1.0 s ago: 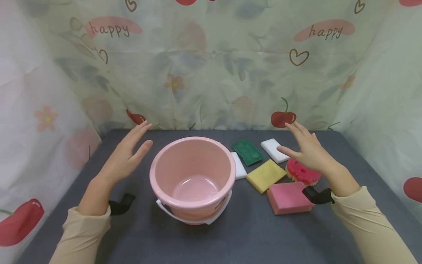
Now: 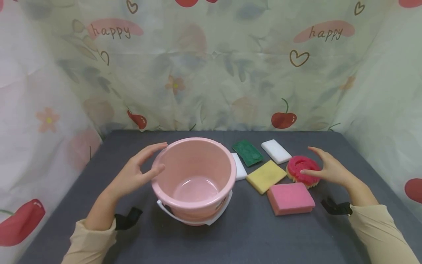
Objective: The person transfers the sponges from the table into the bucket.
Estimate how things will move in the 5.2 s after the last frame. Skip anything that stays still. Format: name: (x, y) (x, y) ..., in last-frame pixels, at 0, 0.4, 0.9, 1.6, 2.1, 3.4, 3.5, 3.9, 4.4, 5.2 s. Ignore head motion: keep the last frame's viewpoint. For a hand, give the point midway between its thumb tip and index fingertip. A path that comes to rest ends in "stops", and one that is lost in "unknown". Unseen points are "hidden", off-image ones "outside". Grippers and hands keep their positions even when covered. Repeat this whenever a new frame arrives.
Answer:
round pink smiley sponge: (304, 170) (304, 170) (304, 170) (304, 168) (305, 161) (282, 145) (279, 145) (266, 143) (253, 141) (226, 146)
right hand: (301, 159) (300, 165) (300, 167) (301, 165) (302, 159) (281, 145) (278, 144) (267, 142) (256, 142) (231, 149)

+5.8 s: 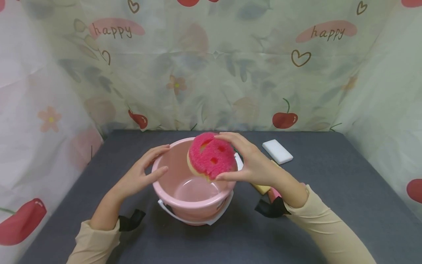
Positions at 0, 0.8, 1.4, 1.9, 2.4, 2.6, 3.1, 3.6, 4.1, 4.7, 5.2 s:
round pink smiley sponge: (211, 156) (204, 167) (204, 189) stops
pink rectangular sponge: (274, 194) (274, 194) (274, 194) (274, 194) (274, 194) (274, 194) (274, 194) (274, 194) (274, 194) (292, 198) (292, 197)
right hand: (217, 157) (207, 165) (205, 166) (210, 165) (231, 164) (242, 165) (259, 172) (270, 182) (278, 188) (286, 192) (285, 191)

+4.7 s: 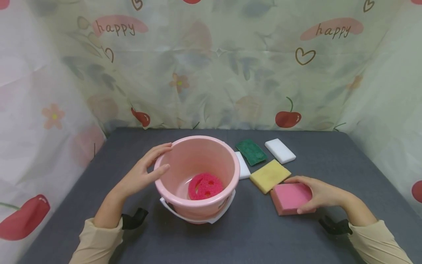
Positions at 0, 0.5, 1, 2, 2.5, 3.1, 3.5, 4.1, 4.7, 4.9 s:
pink rectangular sponge: (294, 198) (294, 196) (296, 192) (289, 166) (285, 159) (281, 157) (274, 153) (263, 144) (249, 140) (242, 140)
right hand: (288, 192) (288, 191) (289, 187) (285, 163) (284, 157) (278, 156) (273, 151) (263, 144) (250, 141) (244, 143)

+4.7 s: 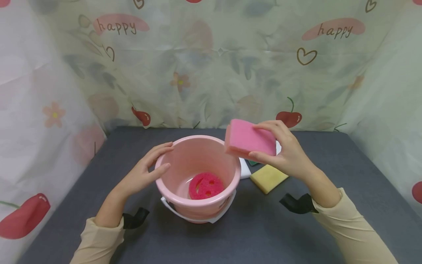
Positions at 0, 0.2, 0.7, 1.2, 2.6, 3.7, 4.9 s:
pink rectangular sponge: (251, 140) (244, 140) (227, 144) (212, 152) (206, 156) (205, 184) (205, 184)
right hand: (252, 141) (246, 142) (229, 146) (215, 153) (206, 154) (234, 148) (263, 163)

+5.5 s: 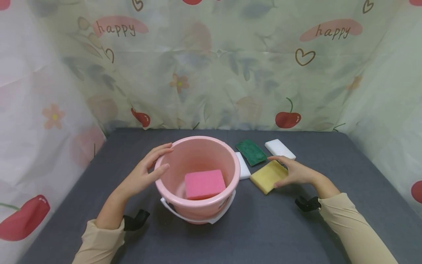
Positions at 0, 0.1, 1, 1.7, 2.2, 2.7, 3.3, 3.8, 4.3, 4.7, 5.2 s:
yellow rectangular sponge: (270, 177) (270, 177) (269, 178) (271, 179) (272, 178) (271, 172) (271, 164) (270, 157) (270, 151) (269, 148) (267, 146)
right hand: (268, 170) (269, 171) (270, 171) (274, 172) (275, 173) (276, 168) (276, 161) (275, 156) (274, 152) (274, 149) (272, 146)

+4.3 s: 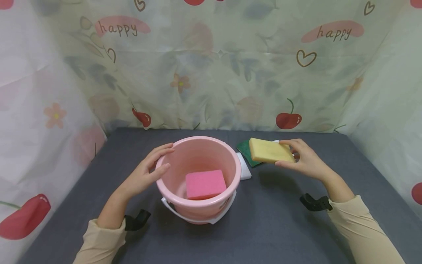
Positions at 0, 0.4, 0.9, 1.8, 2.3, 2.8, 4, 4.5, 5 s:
yellow rectangular sponge: (272, 151) (270, 148) (269, 146) (257, 142) (249, 142) (235, 146) (210, 157) (205, 162) (203, 161)
right hand: (275, 153) (275, 150) (273, 147) (263, 145) (256, 145) (243, 149) (219, 157) (214, 160) (210, 159)

